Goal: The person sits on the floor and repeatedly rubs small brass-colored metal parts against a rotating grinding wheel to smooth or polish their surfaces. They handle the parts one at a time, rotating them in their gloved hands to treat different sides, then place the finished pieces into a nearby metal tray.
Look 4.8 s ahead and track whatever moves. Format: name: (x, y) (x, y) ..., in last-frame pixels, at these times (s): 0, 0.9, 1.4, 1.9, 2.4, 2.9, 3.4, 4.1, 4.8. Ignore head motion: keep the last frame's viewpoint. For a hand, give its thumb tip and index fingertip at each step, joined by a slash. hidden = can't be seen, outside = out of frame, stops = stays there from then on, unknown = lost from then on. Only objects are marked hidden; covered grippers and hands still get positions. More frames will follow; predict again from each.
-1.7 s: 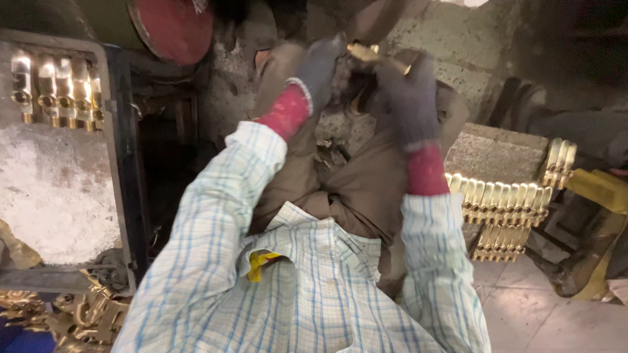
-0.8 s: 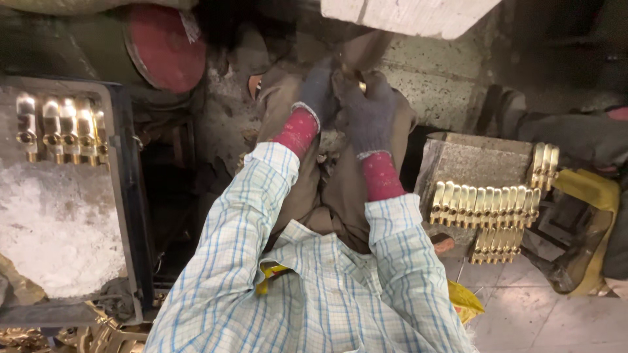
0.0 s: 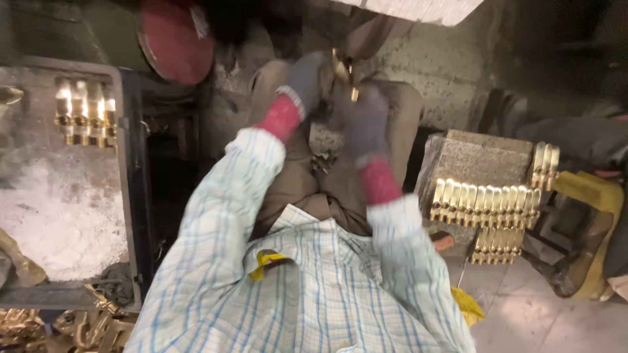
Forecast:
brass handle part: (343, 74) (351, 75) (349, 71) (351, 74) (348, 70) (346, 66) (332, 80) (352, 62) (343, 53)
left hand: (326, 58)/(335, 59) (332, 69)/(339, 62) (327, 53)/(338, 60) (330, 47)/(345, 55) (332, 43)/(345, 55) (332, 52)/(335, 64) (283, 67)/(305, 54) (316, 47)/(328, 56) (318, 46)/(324, 39)
right hand: (339, 85)/(343, 86) (358, 99)/(364, 75) (351, 91)/(359, 74) (346, 93)/(344, 81) (356, 84)/(347, 88) (351, 75)/(348, 73) (376, 89)/(367, 81) (385, 56)/(383, 43) (339, 80)/(357, 66)

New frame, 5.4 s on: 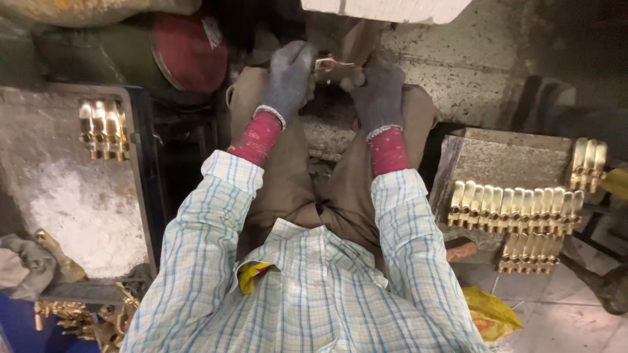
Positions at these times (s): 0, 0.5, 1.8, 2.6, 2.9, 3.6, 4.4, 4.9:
brass handle part: (332, 65) (329, 60) (349, 111) (346, 80) (344, 82) (358, 82) (348, 76) (342, 101)
left hand: (309, 51)/(317, 65) (307, 43)/(312, 63) (344, 83)/(356, 84) (331, 57)/(343, 57) (321, 57)/(335, 56) (341, 66)/(353, 63) (342, 67)/(348, 58) (332, 76)/(344, 76)
right hand: (346, 83)/(358, 76) (352, 82)/(358, 75) (334, 149)/(332, 129) (330, 87)/(332, 84) (340, 100)/(350, 75) (355, 125)/(360, 110) (354, 89)/(338, 93) (344, 123)/(334, 125)

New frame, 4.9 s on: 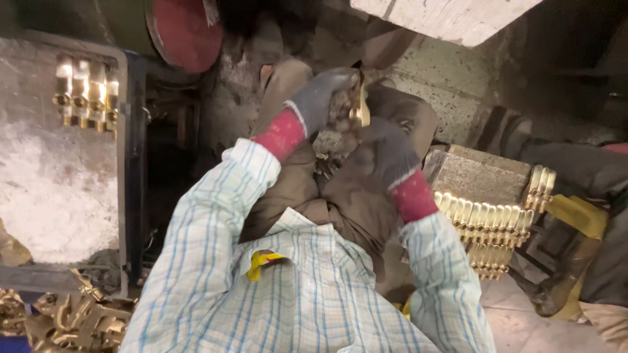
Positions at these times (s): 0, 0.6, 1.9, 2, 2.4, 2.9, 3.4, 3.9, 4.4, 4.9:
brass handle part: (360, 100) (369, 76) (366, 76) (367, 77) (360, 97) (378, 64) (369, 71) (357, 131) (360, 128) (250, 120)
left hand: (352, 75)/(363, 77) (357, 59)/(367, 61) (352, 86)/(352, 59) (352, 91)/(350, 60) (321, 86)/(333, 83) (349, 39)/(361, 36) (340, 32)/(347, 33) (361, 77)/(373, 89) (361, 75)/(374, 90) (258, 137)/(259, 122)
right hand: (362, 121)/(351, 122) (354, 100)/(357, 109) (356, 93)/(353, 98) (358, 93)/(353, 94) (390, 108)/(374, 108) (403, 57)/(395, 69) (372, 92)/(375, 83) (345, 168)/(333, 153) (347, 167)/(335, 148) (320, 167)/(321, 147)

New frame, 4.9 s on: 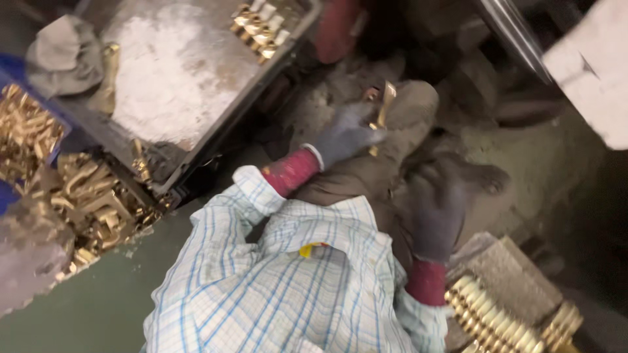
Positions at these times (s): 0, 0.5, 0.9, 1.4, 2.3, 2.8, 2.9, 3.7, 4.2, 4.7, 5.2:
brass handle part: (383, 116) outside outside (255, 1) stops
brass handle part: (555, 322) (555, 322) (555, 322) (555, 322) (555, 322) (555, 322) (555, 322) (555, 322) (583, 301) (593, 283) (514, 177)
reddish-brown polishing compound bar: hidden hidden hidden hidden (494, 146) (505, 232) (487, 279) (477, 335) stops
left hand: (385, 131)/(386, 121) outside outside (372, 134)/(374, 112) (487, 136)/(478, 130) (456, 74)/(456, 72) (436, 65)/(436, 70) (440, 74)/(446, 66) (446, 75)/(441, 64) (453, 76)/(450, 73) (502, 159)/(528, 155)
right hand: (417, 183)/(428, 168) (450, 203)/(459, 202) (437, 184)/(445, 176) (480, 231)/(486, 219) (518, 148)/(518, 137) (507, 245)/(531, 235) (497, 282)/(510, 285) (565, 315)/(585, 328) (562, 313)/(582, 321) (594, 302)/(599, 306) (525, 210)/(530, 200)

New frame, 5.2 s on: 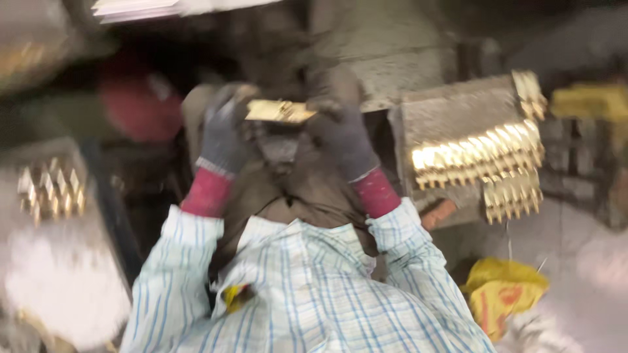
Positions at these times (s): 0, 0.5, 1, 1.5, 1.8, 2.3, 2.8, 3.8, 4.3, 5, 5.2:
brass handle part: (281, 112) (254, 83) (261, 76) (261, 70) (257, 71) (287, 111) (286, 113) (286, 61) (283, 65) (271, 74) (272, 72)
left hand: (252, 115)/(256, 97) (226, 64)/(241, 71) (237, 57)/(251, 65) (234, 59)/(246, 68) (232, 62)/(242, 69) (263, 120)/(271, 114) (263, 96)/(272, 99) (261, 64)/(269, 65) (265, 65)/(277, 72) stops
right hand: (312, 122)/(310, 111) (289, 93)/(286, 90) (289, 86)/(286, 89) (291, 69)/(288, 70) (301, 72)/(291, 73) (280, 138)/(284, 124) (309, 106)/(296, 103) (309, 47)/(306, 53) (318, 45)/(319, 54) (283, 83)/(284, 81) (273, 74)/(274, 79)

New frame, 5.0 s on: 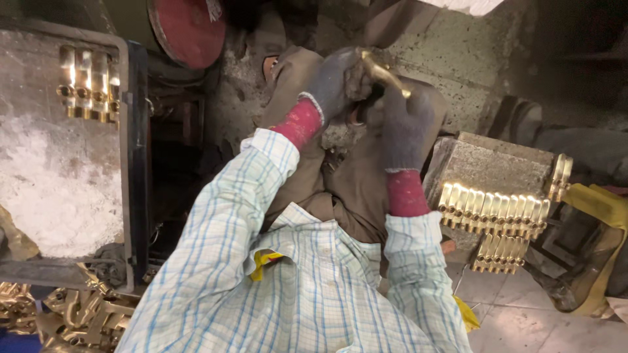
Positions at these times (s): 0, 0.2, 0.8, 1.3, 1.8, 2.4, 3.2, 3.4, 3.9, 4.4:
brass handle part: (385, 75) (385, 71) (383, 63) (372, 60) (378, 136) (375, 101) (381, 83) (374, 74) (381, 76) (376, 70)
left hand: (355, 49)/(366, 64) (358, 46)/(369, 61) (359, 37)/(365, 52) (346, 44)/(355, 56) (375, 92)/(392, 93) (352, 61)/(366, 69) (357, 58)/(367, 67) (356, 53)/(361, 64) (370, 65)/(382, 70) (362, 52)/(371, 63)
right hand: (390, 87)/(390, 84) (386, 75)/(381, 78) (378, 60)/(375, 58) (372, 64)/(377, 69) (356, 176)/(364, 164) (377, 139)/(389, 116) (383, 99)/(391, 79) (375, 96)/(384, 80) (386, 91)/(387, 80) (389, 84)/(386, 78)

